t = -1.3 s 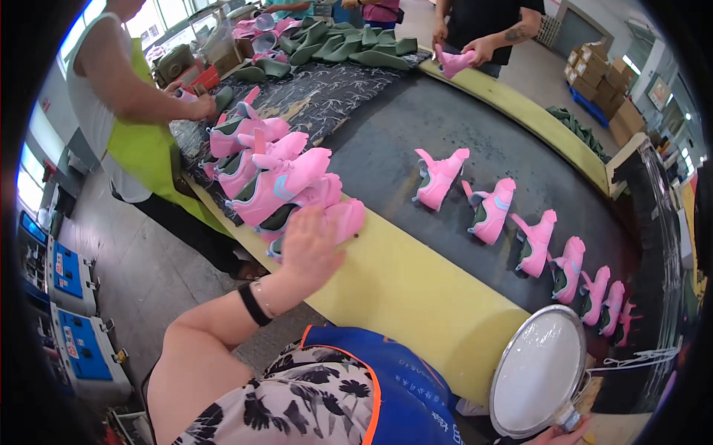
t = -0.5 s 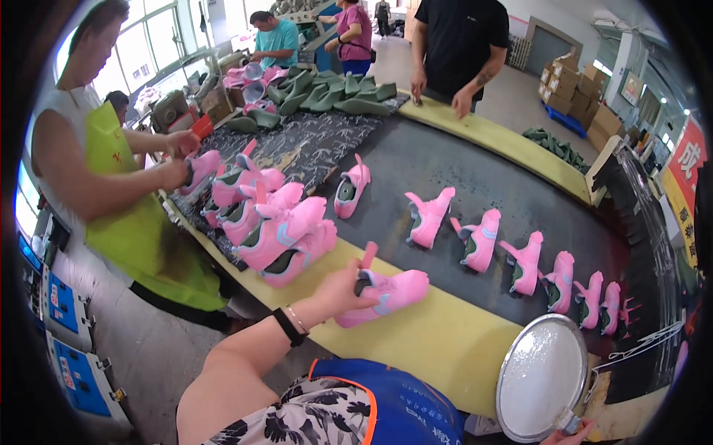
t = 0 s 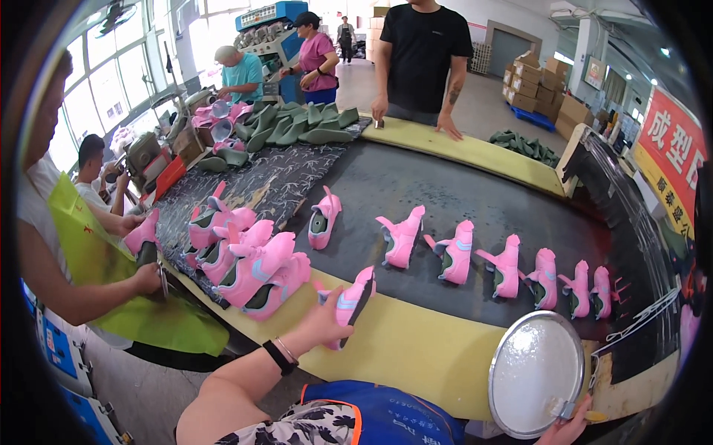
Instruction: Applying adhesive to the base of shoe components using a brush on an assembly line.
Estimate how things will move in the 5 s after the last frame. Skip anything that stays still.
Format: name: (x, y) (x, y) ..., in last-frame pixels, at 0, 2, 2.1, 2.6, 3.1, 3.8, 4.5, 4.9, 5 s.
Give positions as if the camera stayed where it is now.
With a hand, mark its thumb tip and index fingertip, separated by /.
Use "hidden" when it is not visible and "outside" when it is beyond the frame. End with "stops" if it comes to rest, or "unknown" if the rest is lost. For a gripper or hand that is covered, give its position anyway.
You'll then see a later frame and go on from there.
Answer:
yellow-handled glue brush: (577, 413) (554, 405) (555, 402) (554, 398) (542, 402) (527, 400) (530, 394) (541, 398) (523, 408)
pink shoe upper with blue swoosh: (352, 305) (491, 402) (491, 402) (491, 390) (479, 376) (472, 368) (464, 370) (453, 378) (447, 381)
left hand: (350, 333)/(340, 290) (493, 390)/(494, 386) (492, 391)/(493, 386) (478, 396)/(492, 370) (461, 389)/(478, 354) (452, 383)/(472, 347) (440, 382)/(467, 345) (435, 378)/(459, 360) (437, 377)/(458, 365)
right hand: (570, 409)/(585, 396) (544, 397)/(554, 397) (546, 395)/(554, 395) (554, 386)/(554, 395) (540, 386)/(539, 397) (528, 383)/(526, 394) (528, 380)/(526, 392) (541, 383)/(546, 387) (517, 394)/(529, 393)

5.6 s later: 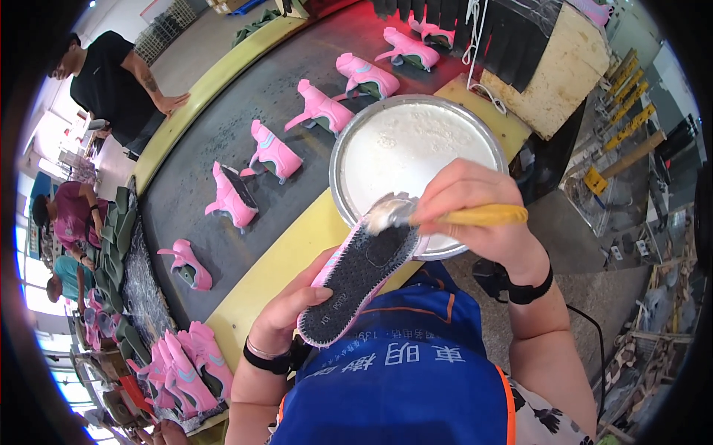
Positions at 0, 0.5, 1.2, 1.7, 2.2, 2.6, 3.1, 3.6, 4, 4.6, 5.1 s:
yellow-handled glue brush: (448, 216) (473, 180) (506, 171) (486, 167) (483, 178) (476, 179) (427, 203) (444, 187) (424, 232) (420, 238) (428, 211)
pink shoe upper with blue swoosh: (359, 275) (349, 256) (207, 230) (211, 228) stops
pink shoe upper on last: (191, 266) (191, 266) (191, 266) (191, 266) (194, 266) (241, 289) (270, 281) (312, 285) (342, 279) (345, 280) (348, 281)
left hand: (329, 295)/(360, 249) (330, 301)/(329, 256) (223, 237)/(195, 236) (218, 223)/(197, 227) (197, 259)/(188, 270) (228, 305)/(242, 296) (277, 308)/(246, 275) (282, 319)/(299, 269) (311, 299)/(337, 257) (311, 299)/(344, 265) (319, 318)/(335, 259)
right hand: (423, 222)/(426, 204) (455, 173)/(465, 178) (501, 157)/(503, 168) (481, 157)/(486, 171) (479, 166)/(483, 177) (466, 172)/(470, 173) (414, 205)/(423, 199) (427, 188)/(434, 181) (400, 240)/(399, 221) (400, 238)/(401, 222) (407, 205)/(418, 209)

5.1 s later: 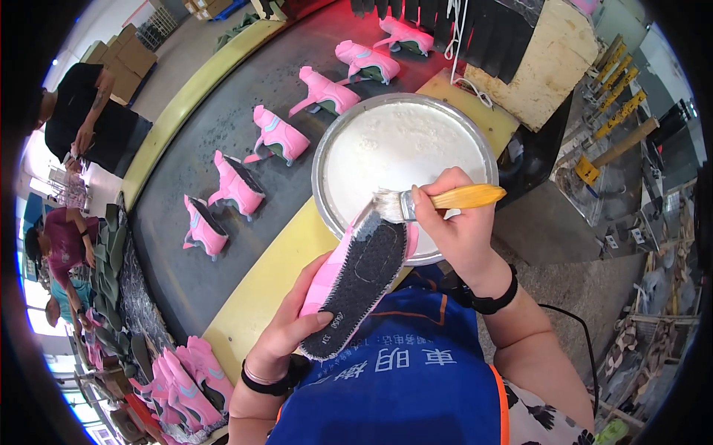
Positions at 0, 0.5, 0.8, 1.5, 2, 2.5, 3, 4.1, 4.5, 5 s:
yellow-handled glue brush: (437, 201) (432, 211) (428, 231) (404, 186) (394, 224) (371, 278) (361, 290) (350, 257) (369, 245) (423, 219)
pink shoe upper on last: (356, 280) (341, 265) (330, 258) (327, 271) (318, 278) (309, 278) (305, 279) (308, 312) (273, 302) (233, 288)
left hand: (329, 321)/(339, 256) (328, 313)/(317, 247) (325, 305)/(304, 241) (322, 320)/(293, 253) (305, 327)/(297, 257) (303, 321)/(286, 259) (298, 324)/(281, 263) (287, 346)/(291, 284) unknown
right hand: (414, 196)/(426, 199) (408, 203)/(420, 212) (399, 219)/(414, 228) (385, 184)/(400, 192) (366, 220)/(379, 226) (346, 267)/(364, 274) (338, 279)/(358, 287) (332, 258)/(343, 258) (345, 239)/(355, 240) (416, 210)/(414, 202)

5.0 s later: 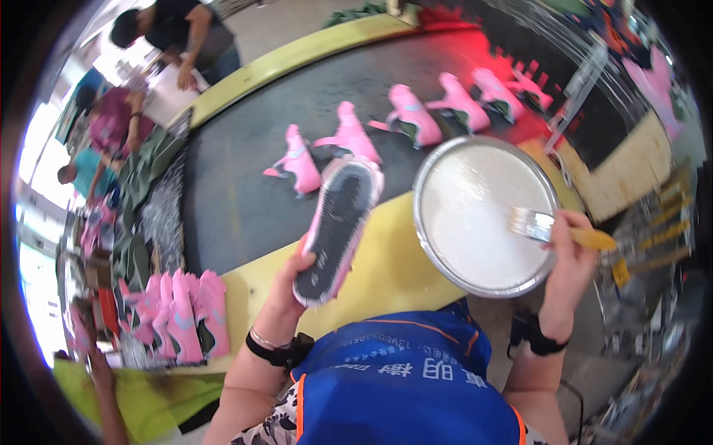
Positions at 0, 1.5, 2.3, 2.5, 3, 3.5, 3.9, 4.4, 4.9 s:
yellow-handled glue brush: (559, 230) (546, 212) (535, 227) (529, 240) (506, 247) (524, 240) (516, 237) (476, 288) (479, 259)
pink shoe upper on last: (338, 230) (261, 191) stops
pink shoe upper with blue swoosh: (184, 316) (168, 323) (206, 285) (296, 308) (308, 296) (309, 292) (363, 307) (398, 304) (394, 307)
left hand: (308, 253)/(334, 229) (197, 313)/(167, 297) (235, 289)/(235, 255) (316, 286)/(315, 248) (314, 340)/(284, 293) (296, 316)/(310, 290) (341, 327)/(362, 284) (382, 311)/(404, 283) (367, 316)/(401, 285)
right hand: (558, 221)/(556, 215) (556, 205)/(550, 191) (549, 219)/(540, 209) (544, 230)/(534, 222) (495, 246)/(501, 240) (504, 235)/(511, 229) (504, 232)/(509, 226) (460, 290)/(463, 280) (463, 262)/(470, 252)

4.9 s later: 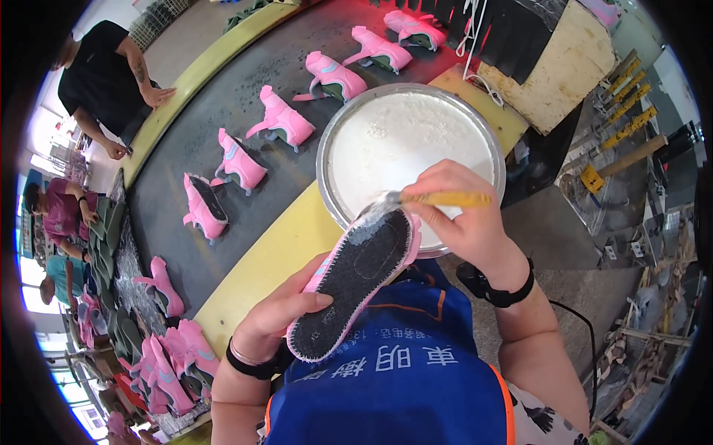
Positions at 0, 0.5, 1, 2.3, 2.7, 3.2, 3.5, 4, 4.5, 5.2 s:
yellow-handled glue brush: (426, 200) (435, 197) (419, 196) (383, 184) (376, 244) (333, 274) (360, 198) (337, 259) (427, 226) (427, 224)
pink shoe upper with blue swoosh: (352, 281) (340, 278) (332, 269) (310, 267) (300, 262) (300, 275) (300, 293) (262, 278) (179, 247) (177, 244)
left hand: (326, 301)/(356, 253) (323, 313)/(332, 250) (328, 310)/(313, 242) (310, 311)/(294, 245) (297, 300)/(284, 241) (304, 312)/(279, 250) (286, 333)/(286, 268) (252, 313)/(248, 260) (185, 250)/(168, 248) (169, 272)/(154, 282)
right hand: (410, 209)/(412, 196) (405, 195)/(418, 195) (399, 190)/(414, 196) (355, 185)/(371, 194) (339, 237)/(356, 245) (298, 266)/(317, 272) (335, 195)/(354, 203) (316, 254)/(330, 261) (421, 213)/(429, 222) (422, 211)/(429, 223)

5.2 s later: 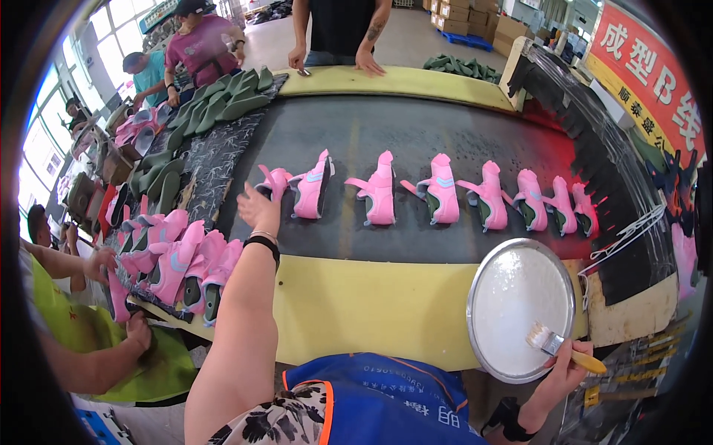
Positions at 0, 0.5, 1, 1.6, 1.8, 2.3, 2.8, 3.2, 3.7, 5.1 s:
yellow-handled glue brush: (566, 350) (560, 355) (559, 353) (530, 336) (550, 339) (540, 370) (546, 363) (558, 349) (556, 346) (511, 361)
pink shoe upper on last: (272, 189) (289, 226) (354, 293) (407, 321) (442, 347) (482, 361) (488, 363) (488, 365) (484, 362) (472, 328)
left hand: (278, 194)/(254, 184) (281, 230)/(291, 229) (330, 309)/(315, 275) (357, 341)/(374, 321) (389, 351)/(401, 328) (452, 356)/(454, 344) (455, 358)/(454, 345) (453, 369)/(455, 341) (438, 375)/(448, 333) (431, 352)/(435, 309)
right hand: (568, 342)/(568, 350) (554, 346)/(562, 350) (556, 339)/(560, 341) (523, 333)/(531, 334) (535, 335)/(542, 334) (525, 366)/(537, 359) (531, 357)/(542, 352) (545, 340)/(551, 341) (552, 334)/(553, 343) (506, 346)/(509, 357)

